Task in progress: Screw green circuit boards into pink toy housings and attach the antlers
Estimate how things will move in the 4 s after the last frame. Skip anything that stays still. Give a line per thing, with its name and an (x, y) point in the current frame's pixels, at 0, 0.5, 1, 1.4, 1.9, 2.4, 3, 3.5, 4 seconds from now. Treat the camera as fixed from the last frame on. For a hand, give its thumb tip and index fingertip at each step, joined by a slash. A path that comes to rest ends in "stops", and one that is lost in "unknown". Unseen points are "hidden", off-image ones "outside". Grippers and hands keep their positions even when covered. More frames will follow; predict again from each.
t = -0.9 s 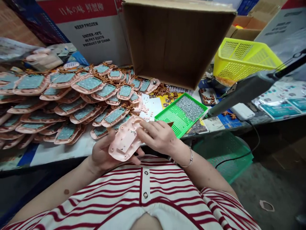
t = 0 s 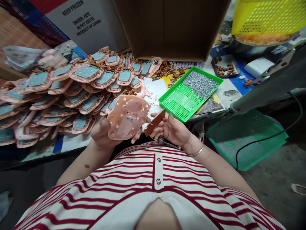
pink toy housing: (127, 118) (119, 107) (122, 110) (124, 112) (132, 116) (142, 121) (141, 120) (145, 124) (148, 128)
brown-backed circuit board: (155, 123) (145, 112) (145, 116) (144, 119) (151, 128) (154, 128) (153, 125) (157, 127) hidden
small round black speaker: (161, 140) (154, 120) (155, 124) (156, 127) (171, 122) (152, 113) (149, 114) (154, 114) (153, 114)
left hand: (103, 118)/(141, 104) (111, 111)/(127, 102) unknown
right hand: (166, 114)/(151, 118) (155, 123)/(155, 114) (152, 131)/(154, 117) (152, 130)/(151, 122) (167, 128)/(162, 116) (155, 116)/(149, 107) (158, 120)/(147, 113) (157, 119)/(155, 112) (156, 119)/(154, 111)

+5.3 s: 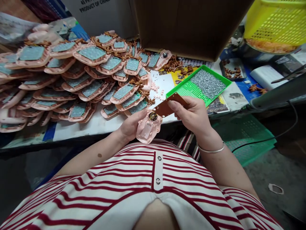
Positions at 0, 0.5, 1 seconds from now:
brown-backed circuit board: (170, 105) (169, 102) (171, 113)
left hand: (151, 109)/(158, 114) (159, 119)/(159, 112) (159, 120)/(160, 114)
right hand: (166, 101)/(168, 110) (166, 97)/(170, 85) (174, 122)/(167, 121)

